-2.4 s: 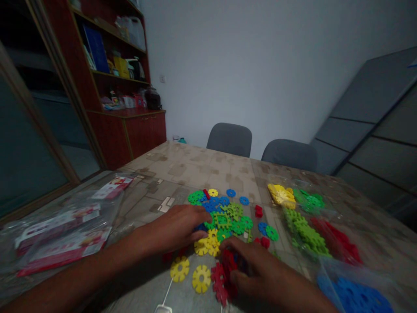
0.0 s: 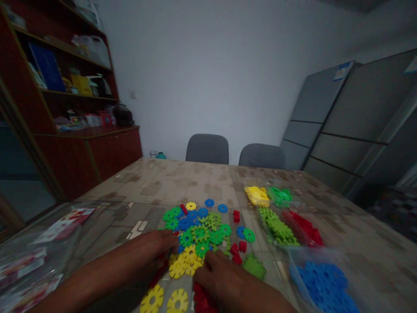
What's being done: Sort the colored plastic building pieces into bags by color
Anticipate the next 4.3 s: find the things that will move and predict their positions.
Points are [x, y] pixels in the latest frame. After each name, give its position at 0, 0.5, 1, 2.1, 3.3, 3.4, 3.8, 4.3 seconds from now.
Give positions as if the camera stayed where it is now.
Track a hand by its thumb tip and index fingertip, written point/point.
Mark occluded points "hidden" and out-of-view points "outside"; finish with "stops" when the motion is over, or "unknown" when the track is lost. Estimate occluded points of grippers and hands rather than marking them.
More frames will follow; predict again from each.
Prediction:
red lattice building pieces: [203, 298] [302, 211] [304, 223] hidden hidden hidden hidden hidden
red flat building piece: hidden [187, 254] [265, 226] hidden hidden hidden hidden hidden
bunch of blue snowflake discs: hidden hidden hidden hidden hidden hidden [201, 219] [211, 238]
right hand: outside/[199, 292] [303, 218]/[294, 206] [317, 208]/[311, 207] [264, 256]/[249, 239] [204, 216]/[199, 216] [202, 216]/[199, 214] [202, 222]/[202, 216] [213, 238]/[207, 238]

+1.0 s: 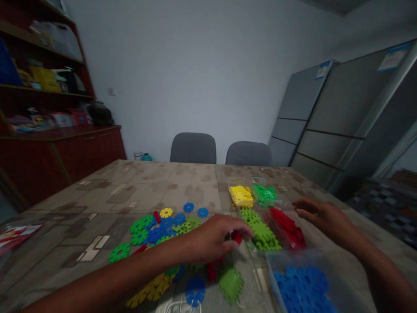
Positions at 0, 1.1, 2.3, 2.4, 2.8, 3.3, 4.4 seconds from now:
bunch of blue snowflake discs: hidden hidden hidden hidden [178, 227] [182, 251] [182, 288]
blue snowflake disc: hidden hidden hidden hidden hidden [115, 295] outside
left hand: [235, 248]/[254, 242] [118, 236]/[131, 224] [140, 241]/[159, 224] [137, 250]/[156, 234] [138, 283]/[143, 256] [114, 295]/[120, 296] outside
right hand: [297, 208]/[292, 207] [239, 269]/[225, 249] [177, 225]/[173, 225] [177, 225]/[175, 222] [178, 230]/[178, 223] [184, 252]/[177, 251] [186, 298]/[177, 265]

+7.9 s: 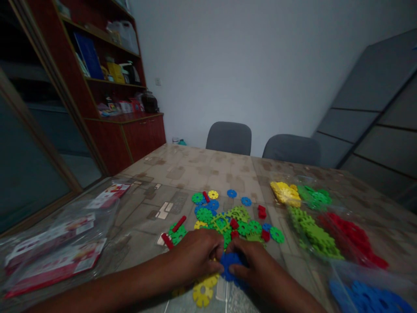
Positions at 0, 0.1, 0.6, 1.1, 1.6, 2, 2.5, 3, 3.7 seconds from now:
bunch of blue snowflake discs: [231, 266] [232, 265] [329, 237] [379, 312] hidden hidden hidden hidden hidden
small blue snowflake disc: hidden hidden [225, 252] [225, 252] [225, 252] [224, 251] [225, 251] [227, 248] [267, 219]
left hand: [219, 270]/[216, 261] [216, 259]/[215, 251] [203, 227]/[201, 228] [191, 219]/[194, 217] [182, 254]/[193, 237] [193, 251]/[204, 238] [197, 248]/[206, 237] [196, 223]/[204, 220] [199, 217]/[203, 222]
right hand: [234, 271]/[226, 262] [238, 268]/[228, 259] [322, 230]/[312, 221] unknown

